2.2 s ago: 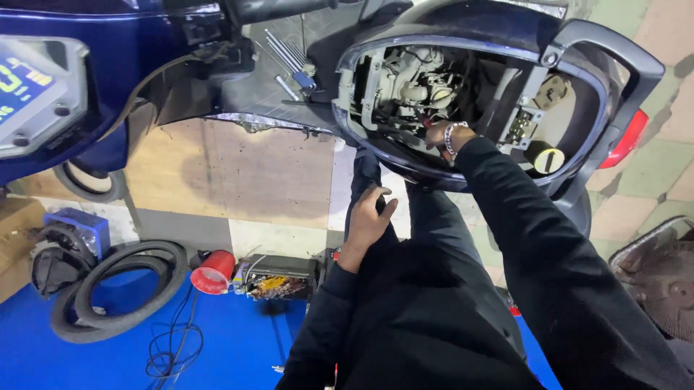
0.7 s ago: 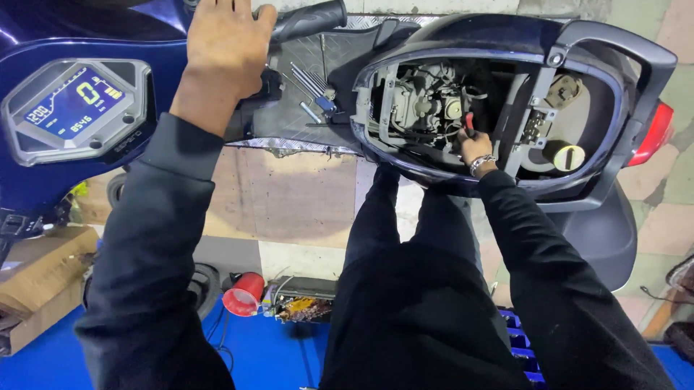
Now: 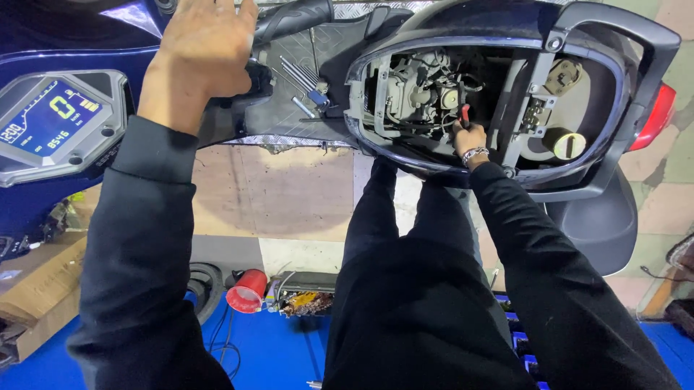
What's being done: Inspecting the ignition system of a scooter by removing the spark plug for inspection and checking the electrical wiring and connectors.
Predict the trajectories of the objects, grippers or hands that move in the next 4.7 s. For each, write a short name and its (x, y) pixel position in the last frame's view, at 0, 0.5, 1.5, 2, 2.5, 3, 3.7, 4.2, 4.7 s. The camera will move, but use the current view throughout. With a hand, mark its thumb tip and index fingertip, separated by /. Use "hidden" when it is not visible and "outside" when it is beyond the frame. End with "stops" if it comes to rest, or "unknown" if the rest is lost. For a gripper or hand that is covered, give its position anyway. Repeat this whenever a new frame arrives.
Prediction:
red-handled pliers: (464, 112) (463, 112) (465, 112) (463, 109) (458, 107) (382, 161) (301, 131) (297, 99) (296, 98)
left hand: (224, 63)/(250, 9) (222, 58)/(243, 38) (242, 68)/(245, 39) (280, 53)/(265, 6) (284, 41)/(266, 1) (399, 165)/(385, 152) (301, 131)/(306, 142) (320, 103)/(316, 109) (389, 107)/(385, 110)
right hand: (456, 121)/(457, 131) (454, 122)/(455, 132) (456, 121)/(454, 132) (454, 120)/(451, 131) (453, 119)/(455, 129) (384, 190)/(392, 172) (392, 148)/(406, 154) (389, 143)/(404, 152) (388, 141)/(401, 144)

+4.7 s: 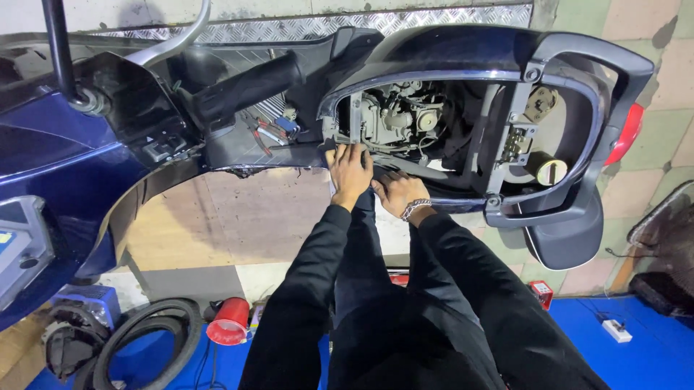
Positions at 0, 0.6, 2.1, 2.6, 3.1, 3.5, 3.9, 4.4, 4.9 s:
black spark plug cap: hidden hidden (416, 160) (408, 138) (411, 142) (407, 138) (410, 150) (403, 134) (388, 128)
black ignition cable: hidden hidden (432, 156) (428, 126) (427, 130) (422, 125) (422, 131) (419, 122) (406, 116)
left hand: (368, 149)/(364, 152) (371, 150)/(367, 151) (431, 170)/(416, 169) (402, 135)/(412, 150) (409, 144)/(413, 157) (403, 139)/(408, 153) (412, 138)/(412, 161) (401, 137)/(406, 150) (381, 124)/(390, 139)
right hand: (371, 184)/(383, 182) (389, 148)/(398, 135) (437, 156)/(435, 155) (427, 131)/(428, 136) (428, 131)/(430, 136) (422, 127)/(420, 129) (420, 129)/(422, 134) (418, 123)/(417, 125) (408, 115)/(408, 119)

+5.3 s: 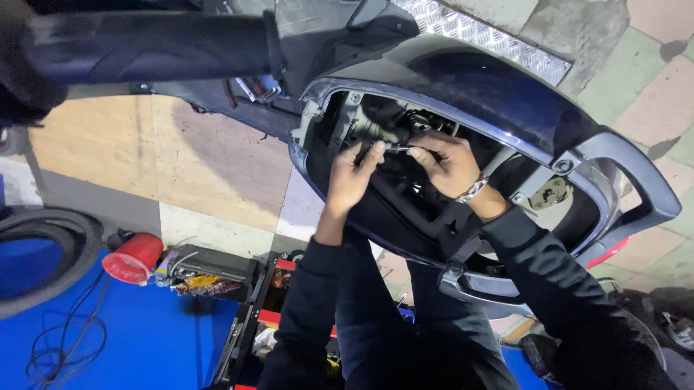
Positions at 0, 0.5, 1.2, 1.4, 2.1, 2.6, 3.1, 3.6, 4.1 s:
spark plug: hidden (346, 145) (348, 168) (385, 180) (429, 160) (448, 174) (453, 175) (440, 176) (432, 169)
black spark plug cap: (382, 148) (331, 134) hidden hidden hidden hidden hidden hidden hidden
black elbow spark plug cap: hidden hidden hidden hidden (193, 25) (412, 158) (409, 155) (413, 160) (407, 162)
black ignition cable: (408, 149) (398, 161) hidden hidden hidden (430, 157) (438, 161) (429, 162) (420, 164)
left hand: (383, 145)/(378, 159) (333, 140)/(351, 154) (215, 52)/(202, 35) (213, 28)/(205, 20) (212, 25)/(201, 19) (413, 155)/(416, 141) (404, 153)/(403, 136) (421, 163)/(422, 150) (421, 168)/(422, 154)
right hand: (410, 149)/(407, 149) (403, 158)/(400, 147) (331, 162)/(337, 169) (367, 169)/(375, 173) (414, 149)/(415, 146) (436, 154)/(433, 151) (441, 153)/(437, 150) (430, 157)/(425, 159) (424, 157)/(423, 156)

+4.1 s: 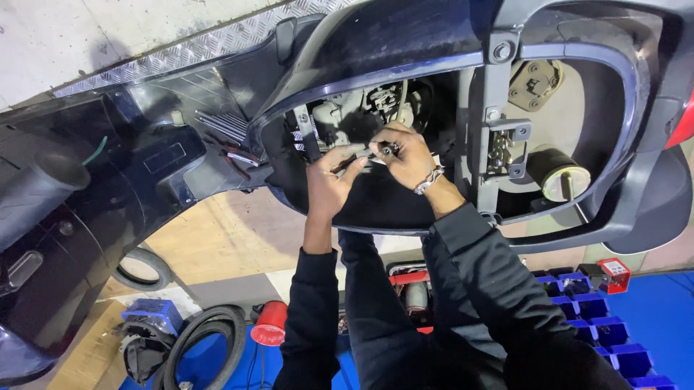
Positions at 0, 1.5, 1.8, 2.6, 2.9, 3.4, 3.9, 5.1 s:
spark plug: (387, 149) (341, 180) (348, 186) hidden hidden hidden hidden (307, 160)
black elbow spark plug cap: (349, 160) (318, 166) (327, 167) (334, 164) (334, 165) (335, 164) stops
left hand: (367, 158)/(360, 145) (304, 161)/(299, 156) (315, 160)/(311, 155) (345, 166)/(344, 150) (334, 163)/(341, 155) (338, 163)/(343, 158) (346, 161)/(349, 167) (336, 161)/(332, 159)
right hand: (370, 144)/(370, 143) (368, 144)/(374, 135) (365, 149)/(369, 154) (356, 152)/(357, 159) (356, 155)/(357, 159) (354, 158)/(357, 162) (356, 159)/(355, 158) (365, 152)/(364, 148)

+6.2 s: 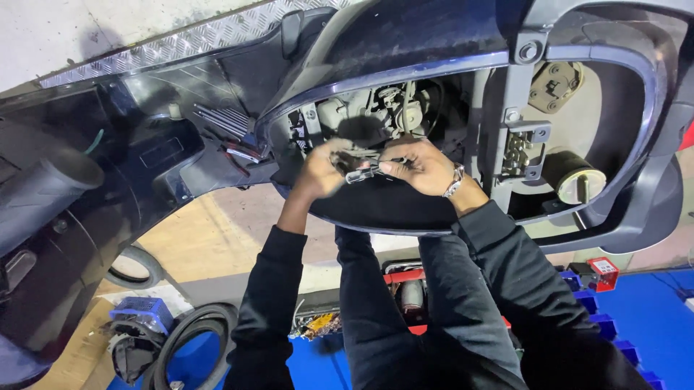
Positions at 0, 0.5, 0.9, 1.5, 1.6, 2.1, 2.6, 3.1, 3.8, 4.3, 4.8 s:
spark plug: (354, 177) (337, 173) (323, 169) (322, 148) (322, 145) (330, 173) (338, 204) (332, 143) (352, 207) hidden hidden
black elbow spark plug cap: (367, 170) (351, 178) (346, 178) (353, 165) (340, 164) (351, 173) (350, 174) (343, 165) (352, 180) (352, 161) (352, 164)
black ignition cable: (390, 161) (382, 157) (381, 169) (384, 160) (381, 162) (382, 151) (379, 156) (376, 166) (378, 155) (378, 156) (373, 161)
left hand: (359, 172)/(352, 147) (376, 202)/(372, 183) (358, 140)/(355, 132) (352, 151)/(343, 136) (349, 154)/(336, 135) (355, 197)/(359, 153) (366, 192)/(368, 174) (354, 151)/(343, 153) (357, 203)/(356, 175) (354, 169)/(338, 155) (346, 155)/(348, 160)
right hand: (379, 163)/(383, 169) (376, 158)/(379, 164) (370, 167)/(376, 174) (373, 162)/(379, 170) (372, 161)/(378, 171) (374, 152)/(378, 158) (371, 156)/(374, 161) (365, 167)/(371, 172) (372, 153)/(374, 159) (372, 153)/(373, 158) (369, 165)/(368, 162)

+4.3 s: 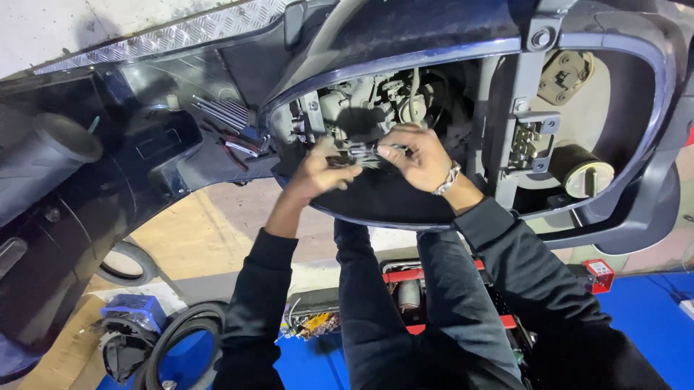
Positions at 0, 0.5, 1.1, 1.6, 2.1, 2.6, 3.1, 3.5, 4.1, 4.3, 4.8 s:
spark plug: hidden hidden (325, 144) (285, 149) (278, 163) (280, 165) (282, 162) (293, 170) (291, 159) (295, 157) (340, 187)
black elbow spark plug cap: (356, 154) (356, 157) (347, 156) (308, 166) (298, 176) (300, 175) (302, 173) (313, 179) (310, 175) (317, 171) (321, 172)
black ignition cable: (385, 147) (380, 152) (381, 148) (349, 161) (335, 168) (329, 168) (336, 171) (343, 173) (343, 173) hidden hidden
left hand: (358, 162)/(342, 148) (350, 147)/(352, 152) (366, 161)/(334, 138) (317, 174)/(298, 152) (311, 180)/(293, 170) (305, 165)/(307, 167) (311, 171)/(310, 168) (320, 182)/(308, 165) (320, 178)/(317, 165) (316, 173)/(315, 161) (318, 160)/(325, 171)
right hand: (379, 144)/(379, 149) (376, 156)/(375, 154) (377, 149)/(377, 153) (369, 160)/(367, 148) (337, 177)/(344, 170) (335, 173)/(344, 171) (333, 180)/(329, 169) (329, 182)/(324, 166) (329, 183)/(336, 175) (316, 193)/(328, 172) (330, 192)/(344, 193)

